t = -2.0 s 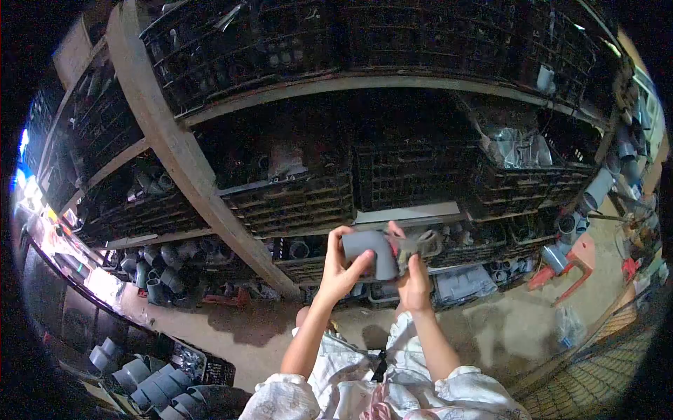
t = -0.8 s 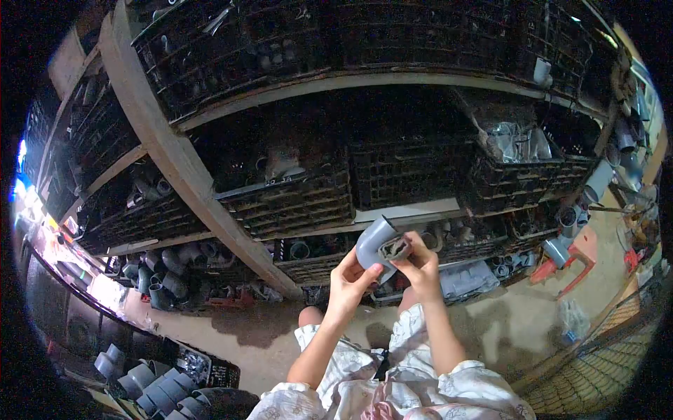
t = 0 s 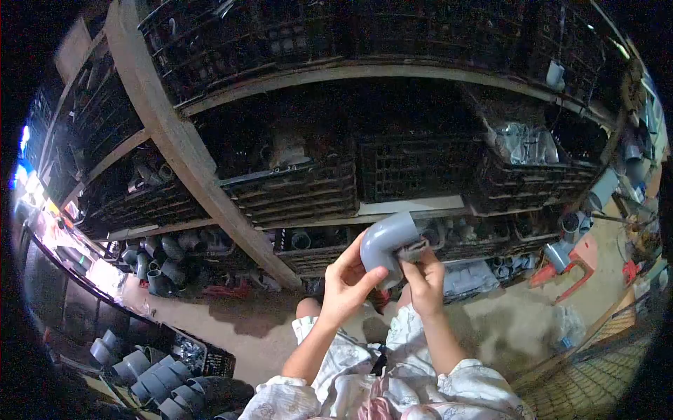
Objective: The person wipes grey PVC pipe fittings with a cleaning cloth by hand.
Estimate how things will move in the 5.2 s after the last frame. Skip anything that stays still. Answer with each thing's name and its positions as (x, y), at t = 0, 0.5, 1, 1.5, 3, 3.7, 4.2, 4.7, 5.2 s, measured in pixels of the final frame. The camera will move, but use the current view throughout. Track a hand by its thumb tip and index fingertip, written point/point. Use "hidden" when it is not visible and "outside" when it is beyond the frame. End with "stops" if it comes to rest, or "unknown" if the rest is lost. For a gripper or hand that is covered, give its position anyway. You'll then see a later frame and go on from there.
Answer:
grey PVC elbow fitting: (384, 241) (384, 242) (375, 244) (352, 250) (346, 211) (348, 212) (343, 211) stops
grey-green and red cleaning cloth: (412, 251) (393, 246) (400, 216) (359, 221) (365, 201) (365, 189) (349, 225) (389, 245) (347, 240)
left hand: (385, 270)/(367, 229) (386, 275)/(375, 238) (374, 260)/(359, 233) (332, 231)/(352, 222) (334, 191)/(357, 185) (336, 188)/(358, 181) (328, 195)/(355, 190) (329, 203)/(348, 205) (342, 209)/(355, 214)
right hand: (401, 260)/(399, 252) (392, 259)/(396, 250) (393, 231)/(397, 229) (361, 239)/(363, 232) (363, 210)/(362, 196) (365, 203)/(365, 190) (356, 243)/(351, 232) (394, 220)/(394, 217) (353, 253)/(353, 236)

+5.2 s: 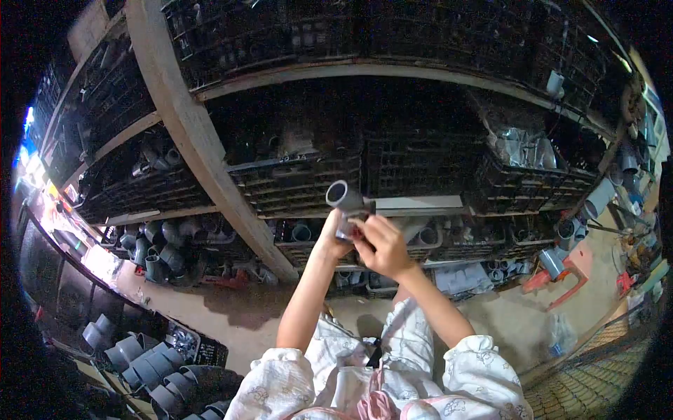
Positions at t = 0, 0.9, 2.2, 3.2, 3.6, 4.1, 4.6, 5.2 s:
grey PVC elbow fitting: (345, 202) (369, 230) hidden hidden hidden hidden hidden hidden
grey PVC elbow fitting: hidden hidden hidden (326, 141) (321, 137) (336, 158) (353, 189) (372, 181)
grey-green and red cleaning cloth: (353, 226) (383, 234) (450, 297) (391, 164) (332, 189) (339, 237) (372, 239) (388, 223)
left hand: (348, 198)/(361, 203) (364, 212)/(378, 218) (286, 122)/(273, 122) (318, 136)/(316, 127) (314, 141)/(319, 131) (320, 152)/(329, 147) (336, 162)/(356, 169) (355, 176)/(365, 158)
right hand: (359, 239)/(359, 222) (395, 210)/(393, 199) (472, 273)/(475, 270) (394, 142)/(397, 127) (322, 138)/(321, 129) (329, 185)/(327, 172) (368, 213)/(363, 205) (395, 176)/(391, 164)

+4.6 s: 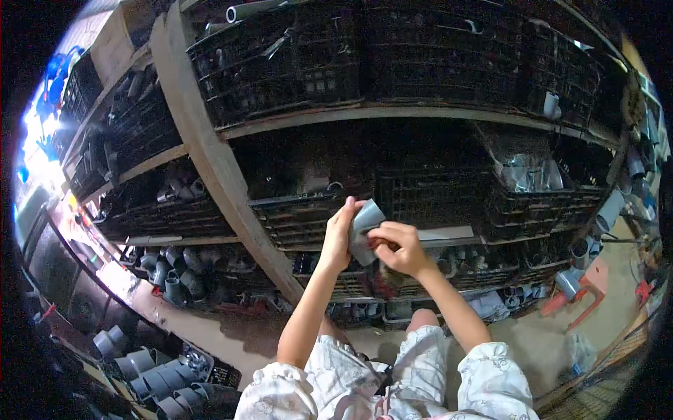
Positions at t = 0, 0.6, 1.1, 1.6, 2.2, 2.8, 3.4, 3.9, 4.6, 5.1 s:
grey PVC elbow fitting: (364, 224) (381, 216) (383, 205) (368, 213) (375, 214) (364, 210) (369, 219) (377, 219) (382, 222) (378, 218)
grey-green and red cleaning cloth: (381, 268) (395, 253) (379, 263) (384, 262) (375, 268) (363, 271) (386, 277) (373, 280) (396, 278) (394, 284)
left hand: (348, 199)/(367, 205) (364, 212)/(375, 195) (365, 210)/(369, 202) (347, 198)/(361, 195) (357, 198)/(365, 196) (349, 199)/(365, 200) (349, 203)/(363, 200) (360, 208)/(381, 211) (368, 218)/(389, 220) (357, 215)/(387, 217)
right hand: (378, 244)/(373, 238) (401, 211)/(398, 200) (382, 223)/(378, 213) (380, 237)/(374, 221) (382, 253)/(371, 237) (383, 233)/(370, 207) (390, 237)/(376, 226) (385, 250)/(378, 232) (390, 234)/(392, 219) (384, 243)/(386, 232)

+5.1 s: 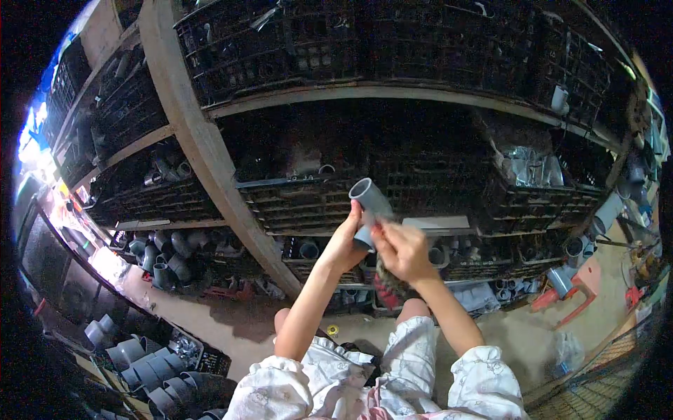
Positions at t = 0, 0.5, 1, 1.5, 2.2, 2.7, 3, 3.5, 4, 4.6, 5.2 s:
grey PVC elbow fitting: (371, 206) (374, 172) (370, 164) (367, 182) (363, 200) (373, 209) (377, 207) (376, 220) (373, 239) (360, 234) (339, 214)
grey-green and red cleaning cloth: (387, 278) (373, 237) (367, 216) (387, 182) (374, 195) (386, 207) (391, 223) (375, 261) (379, 273) (369, 251) (346, 276)
left hand: (349, 202)/(381, 205) (353, 170)/(375, 177) (361, 174)/(374, 173) (365, 191)/(373, 186) (369, 219)/(370, 202) (368, 217)/(386, 217) (379, 219)/(388, 225) (382, 237)/(383, 231) (363, 236)/(381, 242) (358, 219)/(371, 223) (334, 223)/(349, 212)
right hand: (378, 234)/(380, 222) (376, 198)/(374, 186) (376, 191)/(375, 178) (392, 188)/(390, 185) (380, 174)/(371, 171) (392, 180)/(384, 169) (401, 214)/(399, 191) (399, 220)/(397, 192) (396, 225)/(391, 195) (379, 210)/(368, 192) (354, 229)/(349, 205)

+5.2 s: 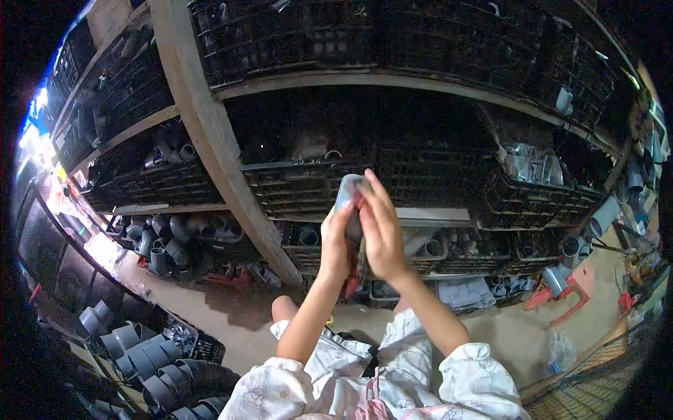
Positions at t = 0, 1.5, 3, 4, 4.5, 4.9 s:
grey PVC elbow fitting: (349, 196) (367, 229) hidden hidden hidden hidden
grey PVC elbow fitting: hidden hidden hidden hidden (263, 128) (313, 205)
grey-green and red cleaning cloth: (355, 257) hidden (467, 338) (457, 329) (451, 337) (411, 203)
left hand: (345, 205)/(359, 195) (346, 212)/(373, 219) (285, 124)/(278, 105) (276, 161)/(277, 158) (260, 134)/(255, 121) (296, 178)/(317, 173)
right hand: (366, 211)/(361, 187) (377, 245)/(366, 237) (483, 316)/(481, 308) (475, 312)/(474, 307) (477, 307)/(478, 301) (435, 200)/(432, 182)

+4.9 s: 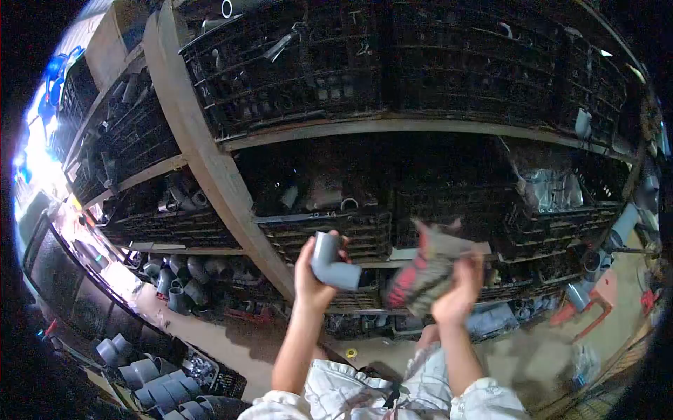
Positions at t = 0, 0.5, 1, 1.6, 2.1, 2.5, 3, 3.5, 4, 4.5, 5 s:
grey PVC elbow fitting: (330, 266) (354, 283) hidden hidden (377, 243) (390, 250) (391, 245) (404, 248) (373, 266) (368, 270) (398, 240)
grey-green and red cleaning cloth: (431, 268) (367, 272) (371, 245) (385, 219) (389, 214) (386, 213) (395, 256) (411, 270) (401, 229) (395, 236) (385, 265)
left hand: (311, 239)/(332, 232) (350, 272)/(356, 252) (355, 247)/(366, 228) (349, 233)/(363, 220) (369, 232)/(370, 214) (380, 241)/(379, 220) (397, 237)/(393, 216) (406, 244)/(406, 224) (361, 237)/(376, 225) (354, 243)/(378, 231) (383, 237)/(398, 227)
right hand: (456, 264)/(452, 243) (373, 340)/(366, 290) (365, 299)/(364, 264) (378, 252)/(368, 235) (394, 235)/(391, 213) (417, 236)/(400, 213) (437, 251)/(392, 238) (465, 249)/(413, 235) (366, 298)/(377, 240) (368, 282)/(375, 247) (384, 290)/(380, 279)

